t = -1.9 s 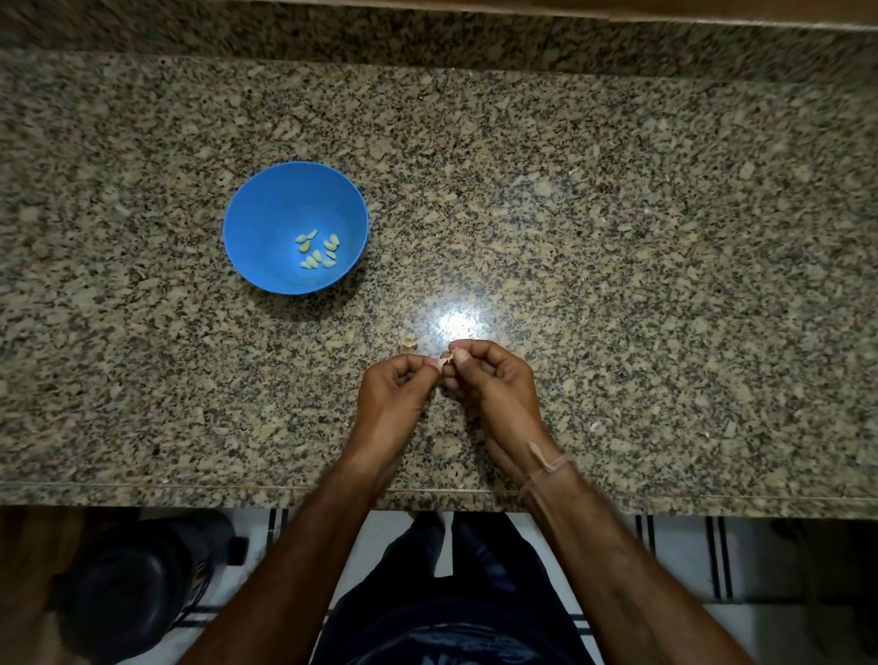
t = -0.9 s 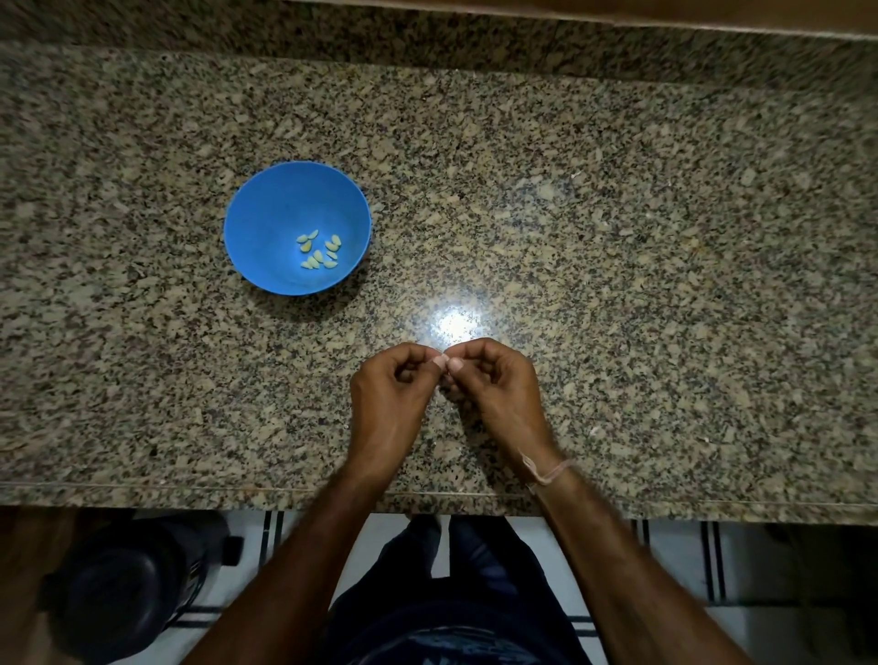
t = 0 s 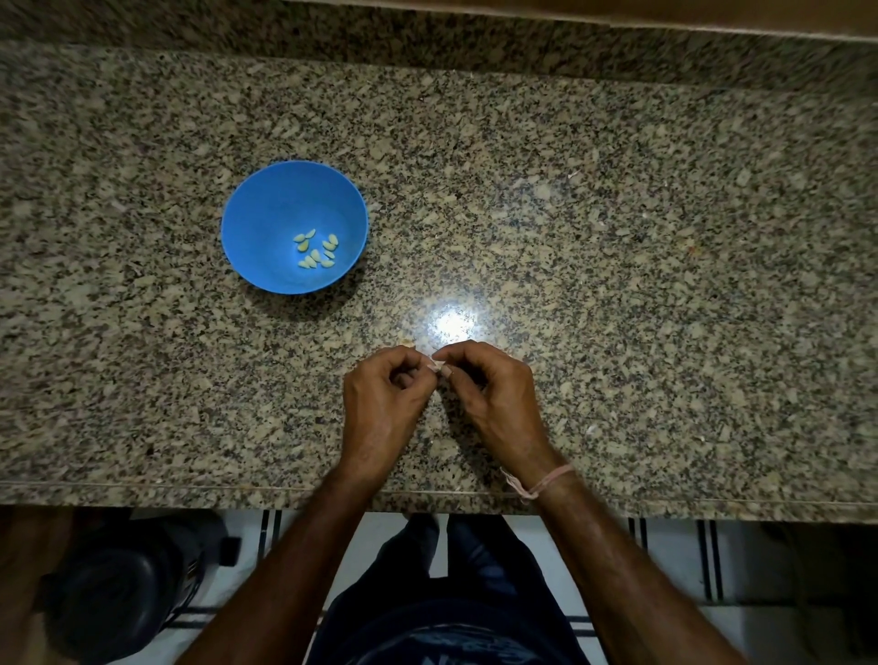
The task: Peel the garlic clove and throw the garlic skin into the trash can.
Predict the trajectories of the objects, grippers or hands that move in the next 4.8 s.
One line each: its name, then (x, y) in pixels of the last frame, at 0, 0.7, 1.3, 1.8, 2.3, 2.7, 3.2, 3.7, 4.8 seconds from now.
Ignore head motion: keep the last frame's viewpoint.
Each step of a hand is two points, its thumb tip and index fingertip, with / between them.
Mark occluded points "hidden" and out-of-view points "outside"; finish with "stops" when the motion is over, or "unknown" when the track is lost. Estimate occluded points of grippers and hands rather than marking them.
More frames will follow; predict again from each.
small garlic clove: (436, 366) (444, 360) (443, 368) (447, 368) (446, 368) (427, 366) (451, 369) (376, 378) (400, 374)
papery garlic skin: hidden hidden hidden hidden (453, 368) (461, 365) (458, 369) (460, 384) hidden
left hand: (432, 368)/(431, 372) (432, 359)/(435, 358) (438, 368)/(441, 367) (440, 368)/(447, 372) (441, 369)/(449, 371) (413, 364)/(430, 361) (444, 371)/(449, 367) (374, 380)/(378, 372) (403, 438)/(400, 414)
right hand: (447, 368)/(439, 358) (456, 361)/(454, 354) (453, 370)/(453, 362) (454, 373)/(453, 367) (455, 362)/(448, 367) (468, 354)/(463, 372) (455, 364)/(444, 381) (471, 393)/(464, 381) (540, 408)/(527, 375)

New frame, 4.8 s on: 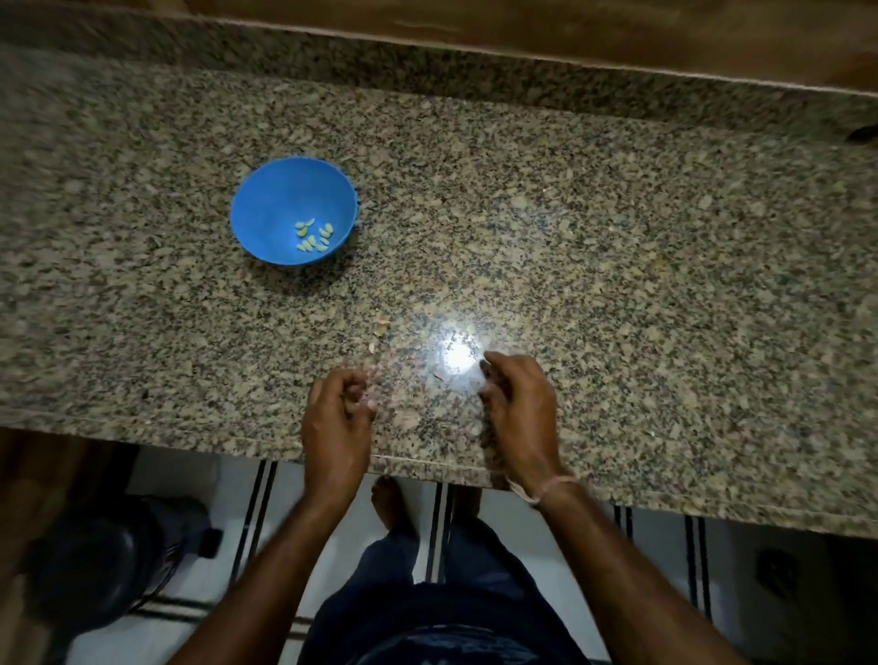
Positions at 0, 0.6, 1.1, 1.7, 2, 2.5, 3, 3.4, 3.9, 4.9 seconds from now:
papery garlic skin: hidden hidden hidden (401, 341) (409, 347) (336, 397) outside outside (3, 625) hidden
left hand: (367, 402)/(367, 379) (440, 377)/(423, 357) (411, 372)/(407, 374) (383, 384)/(382, 389) (385, 380)/(381, 387) (298, 427)/(296, 438) outside outside outside outside/(3, 621)
right hand: (495, 385)/(485, 353) (474, 370)/(462, 343) (460, 335)/(484, 287) (410, 352)/(398, 334) (416, 348)/(411, 347) (333, 388)/(331, 404) outside outside (14, 628)/(2, 636) outside/(13, 593)

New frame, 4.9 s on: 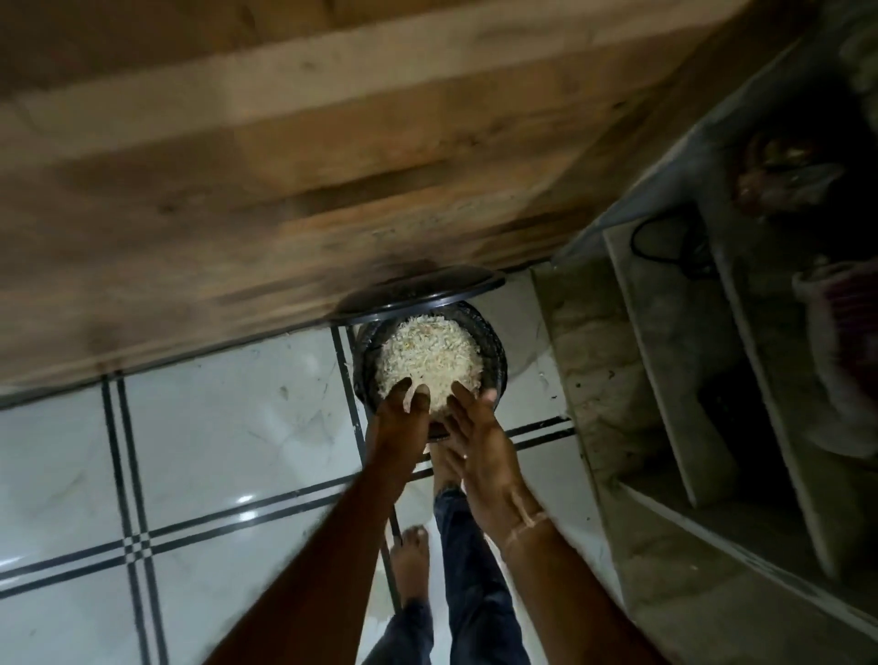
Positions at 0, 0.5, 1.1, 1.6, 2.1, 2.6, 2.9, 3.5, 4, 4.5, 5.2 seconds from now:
left hand: (421, 384)/(409, 378) outside unknown
right hand: (487, 387)/(453, 381) outside unknown

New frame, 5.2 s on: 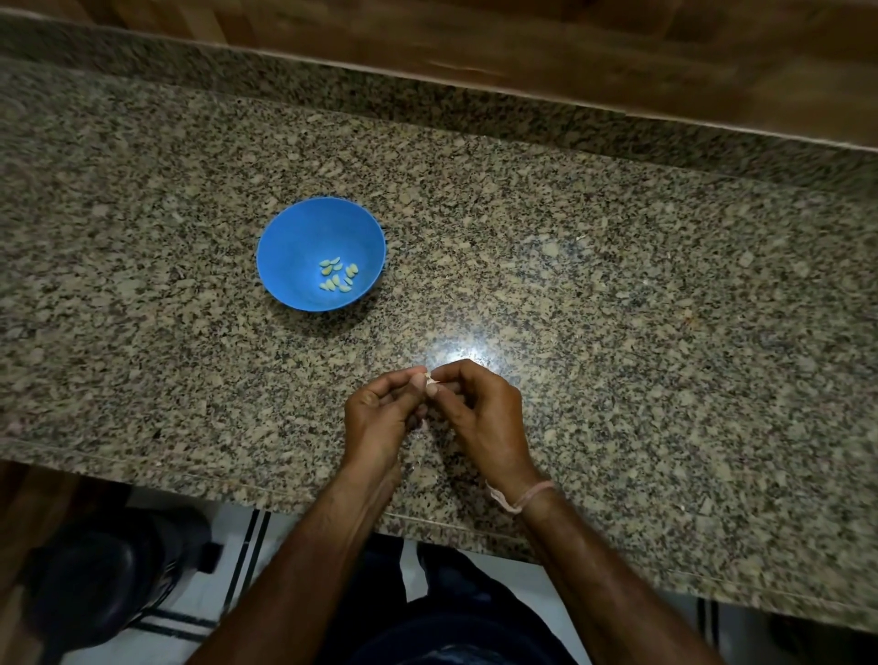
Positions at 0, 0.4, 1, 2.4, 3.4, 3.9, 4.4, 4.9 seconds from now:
partial garlic bulb: (428, 381) (431, 378) (428, 385) (384, 346) stops
small garlic clove: hidden hidden (437, 384) (438, 411) (419, 418) (420, 415) (417, 408) (421, 419)
left hand: (423, 379)/(422, 369) (424, 373)/(432, 368) (427, 374)/(424, 378) (405, 413)/(403, 415) (416, 411)/(422, 426) (416, 409)/(415, 427) (405, 401)/(398, 427) (413, 416)/(409, 446)
right hand: (431, 387)/(432, 381) (439, 382)/(435, 374) (442, 378)/(441, 391) (449, 413)/(438, 414) (429, 410)/(431, 433) (428, 408)/(429, 434) (425, 403)/(420, 428) (440, 416)/(430, 446)

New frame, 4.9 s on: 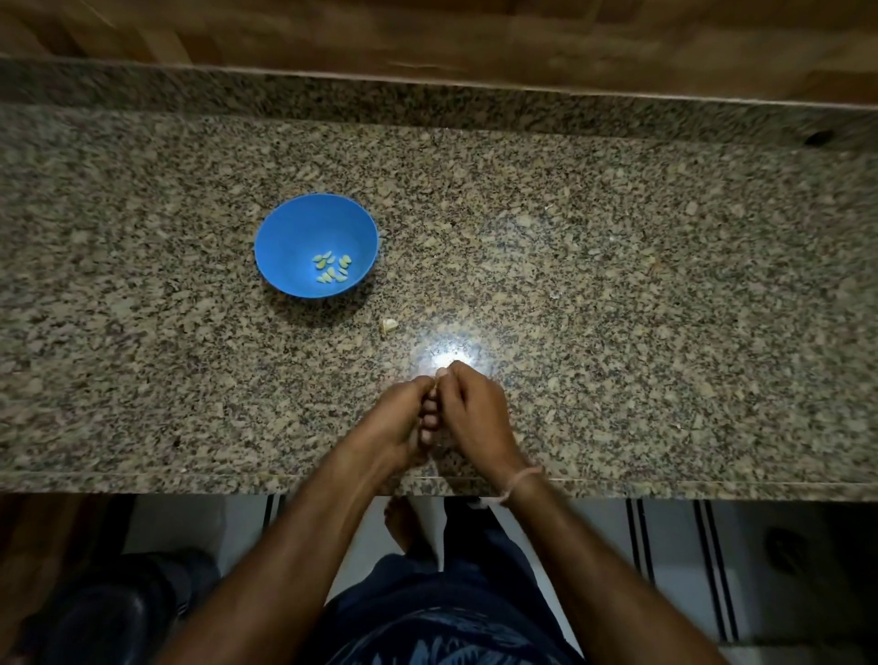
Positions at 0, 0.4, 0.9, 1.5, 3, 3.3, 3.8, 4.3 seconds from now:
left hand: (429, 381)/(431, 406) (432, 369)/(434, 388) (429, 367)/(430, 383) (425, 357)/(433, 374) (438, 369)/(440, 374) (435, 363)/(438, 374) (438, 361)/(439, 375) (442, 389)/(445, 387)
right hand: (453, 377)/(449, 404) (441, 373)/(436, 401) (442, 379)/(441, 390) (448, 379)/(447, 385) (451, 367)/(447, 387) (448, 363)/(447, 375) (445, 365)/(443, 373) (446, 384)/(439, 385)

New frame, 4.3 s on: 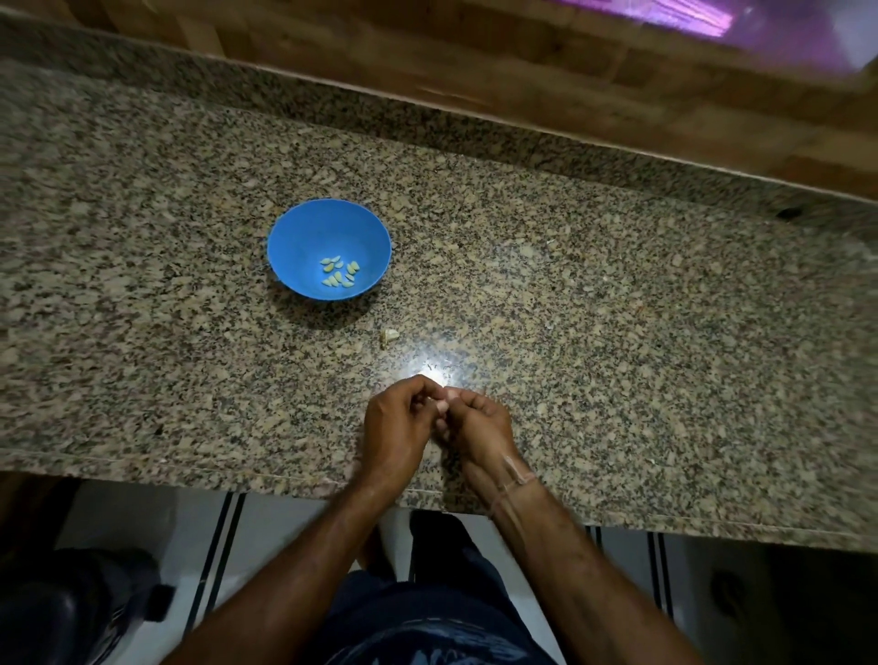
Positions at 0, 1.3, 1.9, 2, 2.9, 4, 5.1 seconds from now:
small garlic clove: (446, 402) (463, 380) (459, 384) (460, 384) (461, 386) (473, 384) (451, 384)
left hand: (440, 403)/(444, 401) (455, 378)/(466, 389) (452, 386)/(455, 382) (453, 386)/(456, 382) (457, 383)/(462, 388) (465, 384)/(472, 385) (446, 382)/(450, 388)
right hand: (442, 398)/(435, 399) (469, 383)/(460, 374) (466, 390)/(463, 383) (466, 388)/(465, 382) (471, 388)/(464, 377) (479, 389)/(476, 387) (457, 387)/(457, 374)

